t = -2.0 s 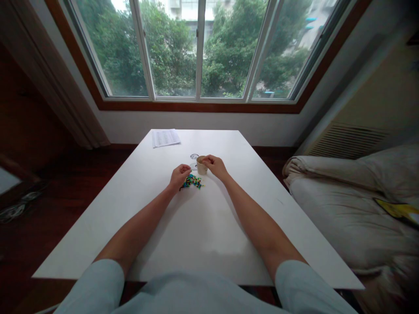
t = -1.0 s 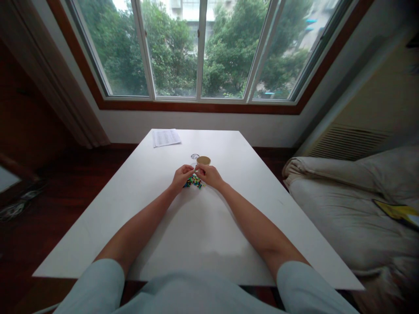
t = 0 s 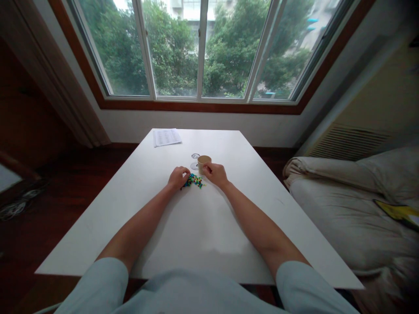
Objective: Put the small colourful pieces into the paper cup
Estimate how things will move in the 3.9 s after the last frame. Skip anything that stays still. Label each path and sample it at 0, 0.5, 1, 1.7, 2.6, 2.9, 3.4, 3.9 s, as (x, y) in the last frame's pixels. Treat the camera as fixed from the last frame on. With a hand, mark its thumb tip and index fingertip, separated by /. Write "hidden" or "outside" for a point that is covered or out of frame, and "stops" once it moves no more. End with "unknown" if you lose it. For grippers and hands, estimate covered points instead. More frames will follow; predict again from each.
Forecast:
right hand: (205, 168)/(204, 168) (199, 178)/(198, 178) (196, 181)/(193, 180) stops

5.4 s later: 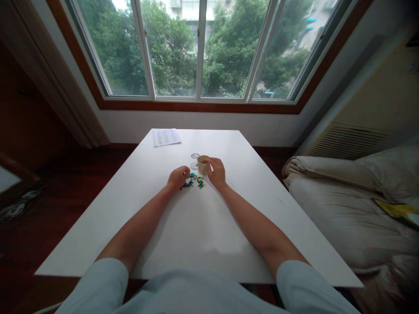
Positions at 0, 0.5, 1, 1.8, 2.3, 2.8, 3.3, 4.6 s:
left hand: (187, 173)/(190, 174) (191, 171)/(191, 170) (196, 170)/(195, 171) (195, 178)/(197, 180) (192, 177)/(194, 178) (199, 187)/(197, 187) (197, 185)/(198, 185) (195, 184)/(198, 185)
right hand: (208, 164)/(204, 161) (204, 168)/(201, 165) (197, 172)/(195, 170) (209, 161)/(208, 161) (206, 161)/(205, 162) (205, 180)/(205, 181) stops

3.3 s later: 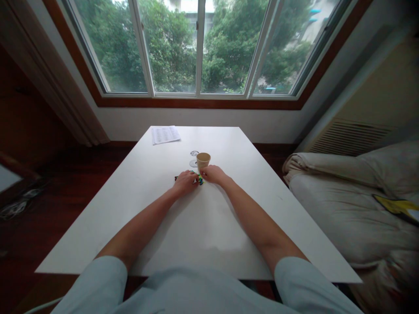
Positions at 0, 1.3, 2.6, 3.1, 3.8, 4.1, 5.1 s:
left hand: (197, 182)/(198, 183) (195, 182)/(198, 182) (186, 171)/(187, 173) (188, 181)/(188, 181) (187, 180)/(190, 180) (187, 179)/(190, 179) (190, 166)/(193, 166)
right hand: (203, 175)/(203, 176) (204, 177)/(205, 177) (203, 163)/(201, 163) (196, 180)/(195, 179) (197, 171)/(196, 169) (204, 159)/(204, 157) (197, 167)/(196, 166)

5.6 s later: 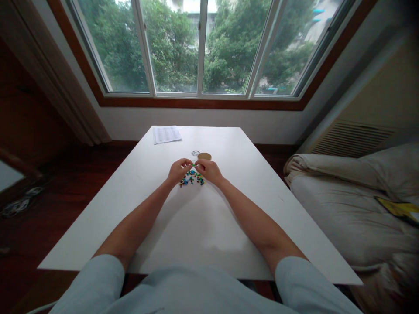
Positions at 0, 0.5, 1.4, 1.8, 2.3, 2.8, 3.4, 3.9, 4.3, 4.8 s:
brown paper cup: (204, 158) (204, 158) (204, 158) (204, 158) (204, 158) (203, 163) (199, 164) (201, 164) (209, 161) (198, 167)
left hand: (191, 166)/(192, 165) (185, 166)/(187, 166) (174, 181)/(179, 181) (175, 181)/(178, 182) (176, 179)/(178, 180) (180, 174)/(182, 174) (189, 173)/(189, 172) (192, 176)/(193, 175) (197, 180)/(197, 179) (190, 168)/(188, 167)
right hand: (196, 167)/(196, 166) (206, 158)/(205, 157) (207, 159)/(206, 160) (205, 160)/(205, 161) (206, 160)/(205, 161) (210, 168)/(209, 164) (202, 171)/(204, 159) (199, 171)/(202, 157) (204, 165)/(209, 158) (197, 172)/(199, 162)

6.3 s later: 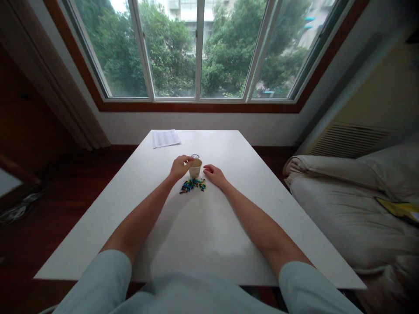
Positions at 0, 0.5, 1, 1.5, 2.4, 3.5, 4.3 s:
left hand: (192, 162)/(195, 161) (181, 171)/(184, 167) (185, 182)/(189, 179) (193, 189)/(190, 181) (192, 187)/(189, 179) (185, 184)/(186, 174) (179, 185)/(182, 178)
right hand: (204, 172)/(203, 168) (206, 180)/(203, 179) (203, 179)/(202, 178) (202, 178)/(201, 178) (195, 189)/(200, 179) (201, 183)/(202, 177) (207, 185)/(205, 174)

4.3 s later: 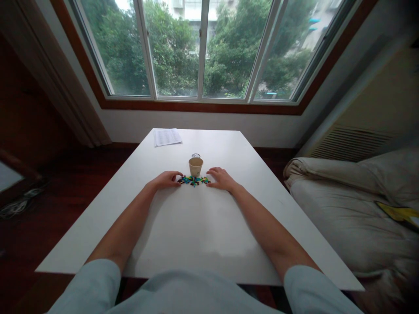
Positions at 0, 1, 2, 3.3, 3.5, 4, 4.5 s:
left hand: (180, 185)/(183, 177) (183, 177)/(186, 176) (185, 176)/(187, 176) (185, 176)/(188, 176) (184, 177)/(187, 177) (186, 179)/(188, 179) (188, 180)/(190, 180)
right hand: (208, 185)/(206, 174) (209, 178)/(205, 179) (210, 176)/(209, 175) (203, 160)/(201, 159) (204, 159)/(202, 157) (207, 174)/(205, 175) (205, 177)/(204, 177)

